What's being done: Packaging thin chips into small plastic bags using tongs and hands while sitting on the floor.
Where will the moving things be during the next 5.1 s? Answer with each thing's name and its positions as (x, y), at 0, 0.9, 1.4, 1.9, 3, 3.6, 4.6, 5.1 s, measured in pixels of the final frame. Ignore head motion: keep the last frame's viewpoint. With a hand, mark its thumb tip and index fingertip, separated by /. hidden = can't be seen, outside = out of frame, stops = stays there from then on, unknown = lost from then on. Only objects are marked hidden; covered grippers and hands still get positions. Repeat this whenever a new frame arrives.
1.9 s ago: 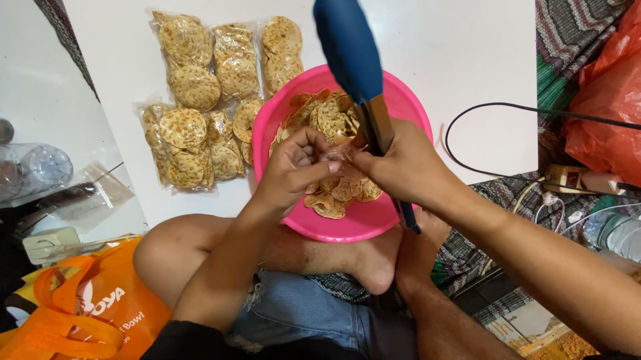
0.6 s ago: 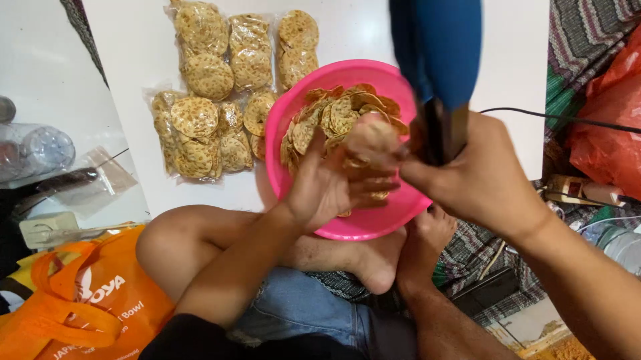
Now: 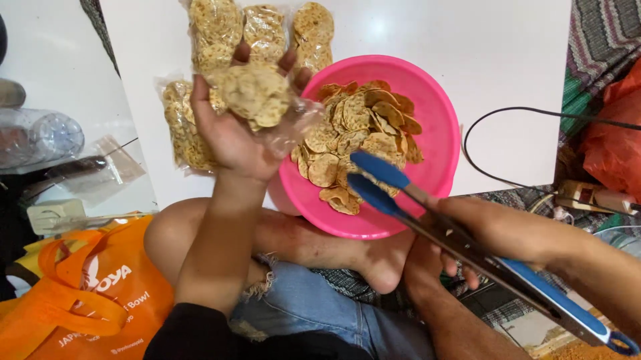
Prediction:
blue-tipped metal tongs: (471, 250) (465, 202) (446, 234) (438, 251) (438, 233) (444, 237) (442, 243) (439, 243)
small clear plastic bag of chips: (262, 102) (285, 112) (271, 99) (307, 125) (344, 129) (354, 142) (360, 144) (364, 143)
large round thin chip: hidden hidden (341, 152) (353, 176) (364, 160) (371, 166) (373, 165) (371, 160)
left hand: (202, 76)/(246, 43) (232, 73)/(289, 56) (203, 75)/(260, 50) (316, 132)/(311, 87) (365, 150)/(348, 82) (378, 172)/(380, 111) (382, 175)/(375, 117) (381, 176)/(381, 121)
right hand: (434, 197)/(432, 252) (377, 167)/(379, 198) (448, 237)/(421, 223) (441, 260)/(426, 241) (439, 243)/(438, 214) (445, 250)/(440, 224) (444, 256)/(436, 232) (441, 256)/(431, 236)

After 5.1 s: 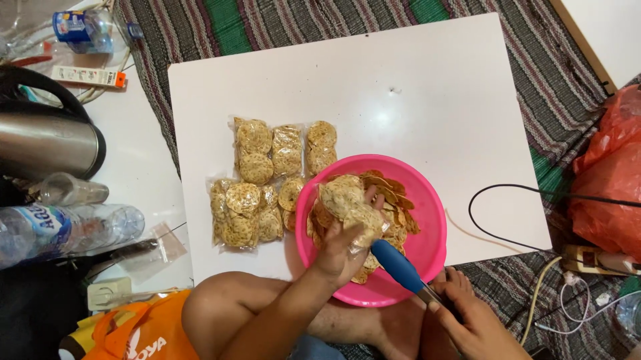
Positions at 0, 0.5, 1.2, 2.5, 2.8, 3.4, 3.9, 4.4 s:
blue-tipped metal tongs: (434, 298) (439, 292) (433, 299) (475, 230) (426, 218) (428, 219) (436, 216) (427, 223)
small clear plastic bag of chips: (349, 206) (355, 203) (347, 209) (369, 216) (374, 227) (379, 238) stops
large round thin chip: (364, 224) (369, 219) (360, 227) (370, 232) (377, 239) (380, 243) hidden hidden
left hand: (363, 230)/(362, 189) (341, 199)/(362, 185) (321, 195)/(355, 184) (361, 235)/(386, 215) (368, 234)/(389, 228) (345, 215)/(360, 278) (370, 263)/(371, 239) (375, 253)/(369, 245)
right hand: (436, 311)/(425, 292) (441, 303)/(429, 288) (434, 307)/(425, 291) (445, 252)/(438, 237) (400, 232)/(407, 237) (394, 242)/(404, 241) (403, 232)/(406, 216) (393, 250)/(399, 243)

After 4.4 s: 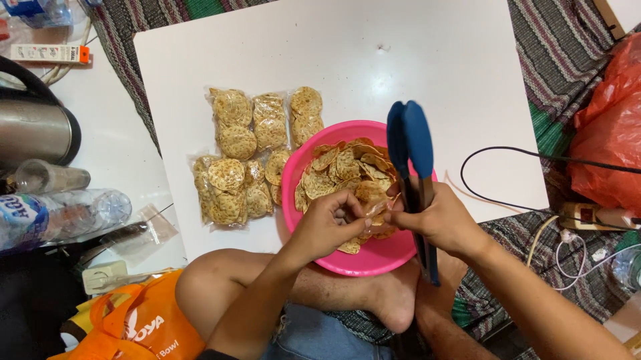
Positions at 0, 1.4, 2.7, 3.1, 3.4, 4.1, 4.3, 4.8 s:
blue-tipped metal tongs: (419, 190) (431, 220) (434, 258) (427, 252) (425, 252) (425, 254) (421, 254) (439, 255)
small clear plastic bag of chips: (374, 205) (360, 194) (325, 181) (330, 185) (331, 186) (332, 182) (338, 183) (304, 170)
left hand: (366, 224)/(360, 215) (312, 159)/(353, 152) (298, 172)/(306, 137) (316, 179)/(321, 145) (316, 177)/(324, 145) (305, 181)/(321, 146) (317, 194)/(329, 148) (291, 171)/(295, 132)
right hand: (384, 219)/(390, 212) (402, 229)/(404, 212) (425, 259)/(413, 259) (416, 256)/(413, 248) (417, 256)/(411, 243) (418, 257)/(410, 253) (412, 256)/(409, 257) (428, 261)/(422, 249)

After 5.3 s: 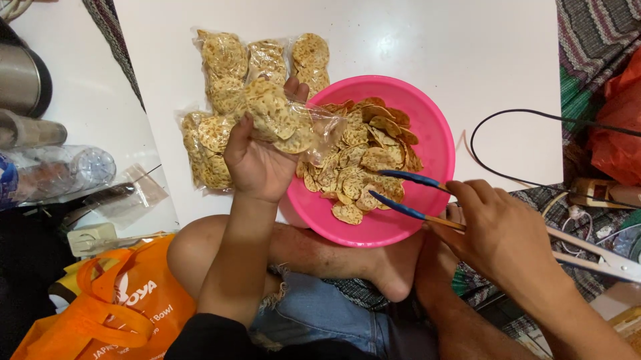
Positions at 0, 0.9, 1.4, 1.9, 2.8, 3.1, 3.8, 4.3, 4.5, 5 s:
blue-tipped metal tongs: (501, 225) (501, 180) (496, 194) (497, 190) (484, 195) (477, 202) (486, 203) (485, 208) (485, 208) (481, 218)
small clear plastic bag of chips: (284, 118) (284, 122) (291, 125) (292, 124) (308, 136) (313, 138) stops
left hand: (250, 119)/(277, 82) (248, 120)/(276, 85) (257, 123)/(282, 86) (259, 124)/(283, 85) (284, 135)/(310, 97) (293, 136)/(321, 97) stops
right hand: (431, 223)/(453, 183) (432, 187)/(445, 137) (406, 194)/(423, 163) (400, 182)/(424, 136) (409, 190)/(418, 153) (410, 195)/(415, 174) (410, 205)/(423, 160) (412, 205)/(425, 160) (409, 204)/(427, 160) (406, 202)/(430, 181)

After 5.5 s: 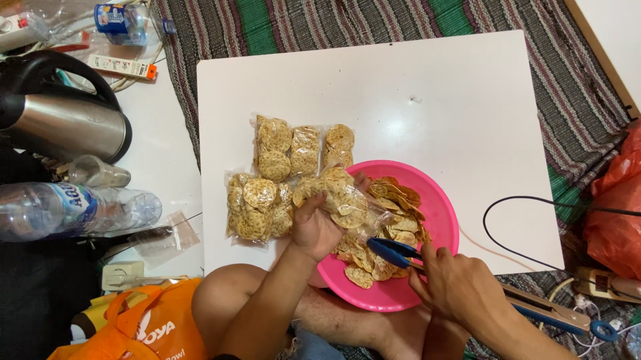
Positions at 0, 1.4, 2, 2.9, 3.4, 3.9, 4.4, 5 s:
blue-tipped metal tongs: (483, 289) (484, 290) (483, 290) (467, 282) (479, 282) (466, 275) (473, 266) (482, 259)
small clear plastic bag of chips: (340, 200) (339, 199) (339, 197) (318, 191) (319, 192) (327, 197) stops
left hand: (324, 195)/(350, 171) (325, 196)/(345, 168) (324, 194)/(346, 168) (290, 186)/(314, 161) (290, 187)/(316, 161) (296, 191)/(324, 164) stops
right hand: (412, 269)/(437, 258) (413, 270)/(436, 261) (407, 273)/(432, 259) (397, 268)/(402, 238) (405, 258)/(409, 239) (405, 245)/(412, 221) (401, 264)/(410, 225) (400, 237)/(410, 233)

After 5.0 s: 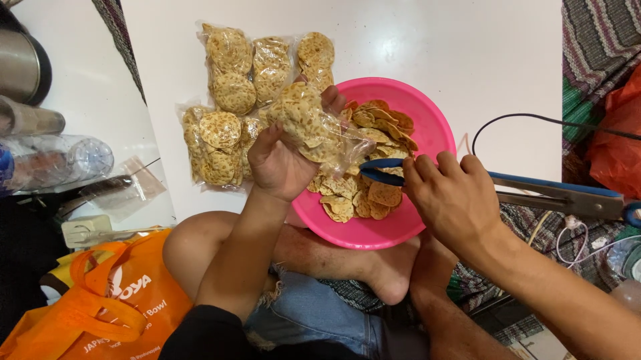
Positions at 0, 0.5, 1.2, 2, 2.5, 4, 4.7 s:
blue-tipped metal tongs: (496, 189) (489, 234) (458, 234) (446, 233) (437, 233) (471, 227) (459, 219)
small clear plastic bag of chips: (312, 126) (318, 127) (342, 147) (351, 154) (353, 155) (295, 123) (297, 125)
small round thin chip: hidden (377, 189) (364, 182) (361, 174) hidden hidden hidden
left hand: (276, 123)/(310, 84) (286, 133)/(308, 78) (319, 148)/(323, 93) (349, 147)/(340, 106) (323, 148)/(343, 108) (245, 111)/(270, 77) (251, 109)/(277, 79)
right hand: (401, 168)/(413, 163) (460, 238)/(460, 218) (439, 234)/(431, 220) (435, 236)/(426, 223) (426, 231)/(418, 225) (400, 212)/(418, 175) (390, 208)/(403, 186)

